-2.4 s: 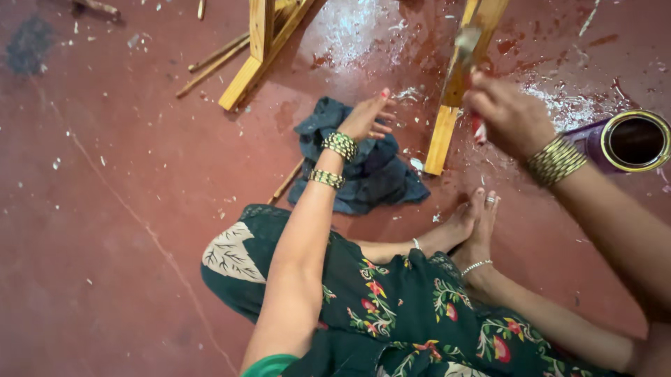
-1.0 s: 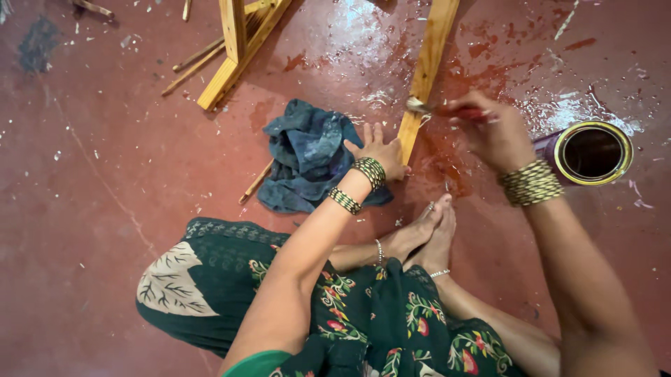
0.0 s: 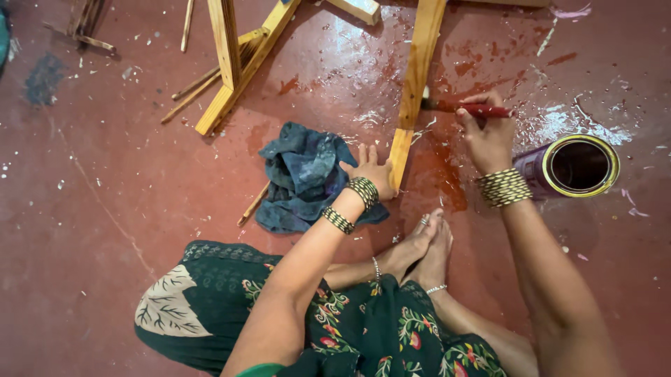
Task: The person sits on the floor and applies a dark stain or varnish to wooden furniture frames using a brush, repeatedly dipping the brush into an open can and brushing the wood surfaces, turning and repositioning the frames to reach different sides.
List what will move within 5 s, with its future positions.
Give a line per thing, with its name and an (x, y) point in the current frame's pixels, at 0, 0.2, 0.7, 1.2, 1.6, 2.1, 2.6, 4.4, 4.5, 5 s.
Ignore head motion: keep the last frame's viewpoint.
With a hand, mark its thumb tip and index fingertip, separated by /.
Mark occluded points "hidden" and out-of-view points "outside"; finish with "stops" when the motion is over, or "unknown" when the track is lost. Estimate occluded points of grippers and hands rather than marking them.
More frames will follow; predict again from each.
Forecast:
red-handled paintbrush: (467, 108) (480, 100) (576, 65) (594, 68) (606, 73) (621, 58) (668, 150) (648, 96) (618, 87) (533, 91)
wooden frame with blue triangle: (418, 65) (422, 58) (422, 50) (427, 50) (411, 56) (389, 76) (366, 97) (371, 94) stops
left hand: (395, 195)/(388, 163) (398, 171)/(387, 149) (438, 25)/(395, 5) (440, 27)/(413, 12) (432, 11)/outside (371, 75)/(361, 54) (345, 92)/(333, 69) (350, 86)/(340, 68) (353, 92)/(341, 72) (356, 95)/(345, 62)
right hand: (461, 110)/(468, 103) (488, 96)/(496, 89) (582, 62)/(603, 59) (599, 64)/(616, 62) (609, 67)/(633, 62) (655, 63)/(669, 56) (669, 152)/(667, 154) outside outside (543, 85)/(558, 86)

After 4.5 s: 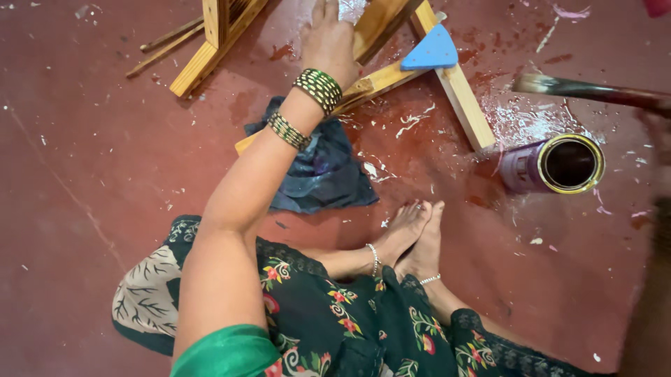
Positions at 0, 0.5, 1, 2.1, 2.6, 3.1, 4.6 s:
red-handled paintbrush: (608, 95) (530, 90) (518, 94) (507, 78) (520, 69) (553, 126) (473, 124)
left hand: (356, 69)/(345, 45) (359, 73)/(352, 34) (359, 71)/(353, 32) (356, 69)/(349, 40) stops
right hand: (654, 111)/(660, 111) (540, 85)/(553, 88) (521, 87)/(530, 91) (506, 70)/(516, 69) (516, 64)/(522, 70) (554, 123)/(566, 127) (477, 143)/(468, 116)

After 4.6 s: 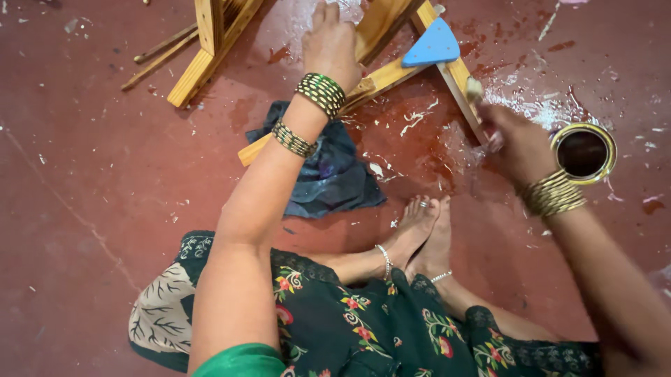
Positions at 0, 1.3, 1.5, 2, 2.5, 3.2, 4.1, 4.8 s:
red-handled paintbrush: (484, 117) (411, 120) (393, 134) (398, 132) (414, 118) (359, 164) (366, 156) (402, 133)
left hand: (361, 71)/(349, 42) (363, 74)/(349, 43) (361, 73)/(351, 39) (361, 72)/(350, 38) (363, 73)/(351, 37) (362, 71)/(350, 37) (388, 33)/(346, 40) outside/(349, 11)
right hand: (489, 136)/(479, 109) (415, 138)/(403, 131) (405, 153)/(390, 145) (407, 153)/(392, 141) (426, 131)/(413, 120) (368, 178)/(354, 168) (374, 175)/(363, 161) (403, 144)/(405, 135)

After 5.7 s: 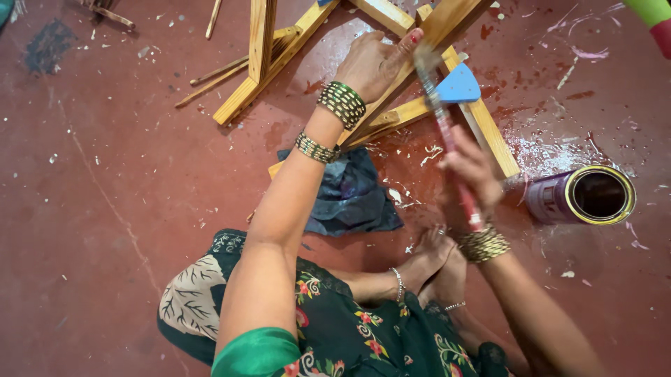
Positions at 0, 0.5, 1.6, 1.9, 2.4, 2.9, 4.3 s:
red-handled paintbrush: (447, 136) (555, 90) (520, 97) (490, 119) (458, 147) (373, 188) (383, 187)
left hand: (416, 44)/(396, 73) (423, 46)/(396, 71) (427, 54)/(398, 62) (427, 56)/(394, 66) (415, 45)/(399, 69) (416, 64)/(415, 57) (426, 62)/(415, 58)
right hand: (446, 152)/(454, 143) (542, 110)/(563, 105) (514, 108)/(521, 112) (488, 138)/(503, 130) (452, 164)/(464, 156) (377, 199)/(372, 188) (387, 204)/(384, 191)

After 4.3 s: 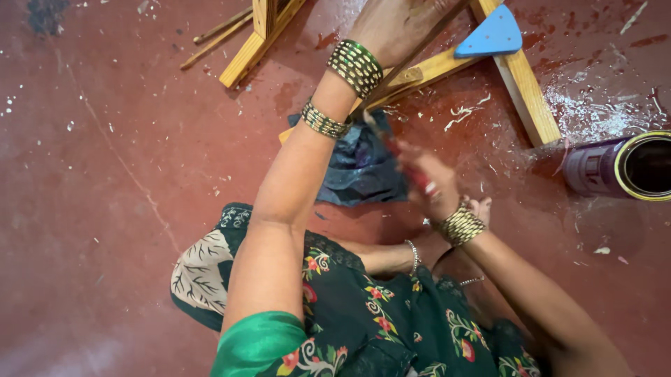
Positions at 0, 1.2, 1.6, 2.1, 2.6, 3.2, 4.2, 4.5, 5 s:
red-handled paintbrush: (399, 153) (473, 100) (455, 118) (401, 150) (501, 97) (479, 104) (476, 111) (478, 101) (481, 105)
left hand: outside outside outside/(426, 8) outside (464, 2)/(426, 1) (462, 4)/(419, 11) (467, 10)/(418, 15) stops
right hand: (404, 171)/(400, 157) (469, 121)/(468, 108) (455, 139)/(454, 122) (410, 170)/(397, 157) (495, 115)/(485, 102) (475, 125)/(468, 115) (469, 126)/(461, 107) (477, 120)/(473, 105) (474, 129)/(471, 119)

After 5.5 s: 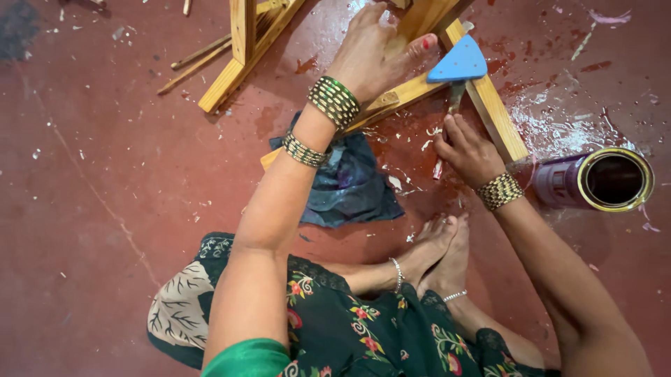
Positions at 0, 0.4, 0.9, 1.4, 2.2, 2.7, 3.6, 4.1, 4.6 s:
red-handled paintbrush: (449, 126) (452, 124) (449, 130) (466, 131) (464, 156) (460, 160) (516, 183) (480, 143) (452, 135)
right hand: (450, 147)/(442, 139) (449, 149)/(442, 138) (442, 149)/(440, 140) (465, 147)/(465, 134) (461, 175)/(455, 163) (459, 174)/(453, 159) (507, 203)/(507, 194) (475, 163)/(467, 154) (452, 159)/(443, 148)

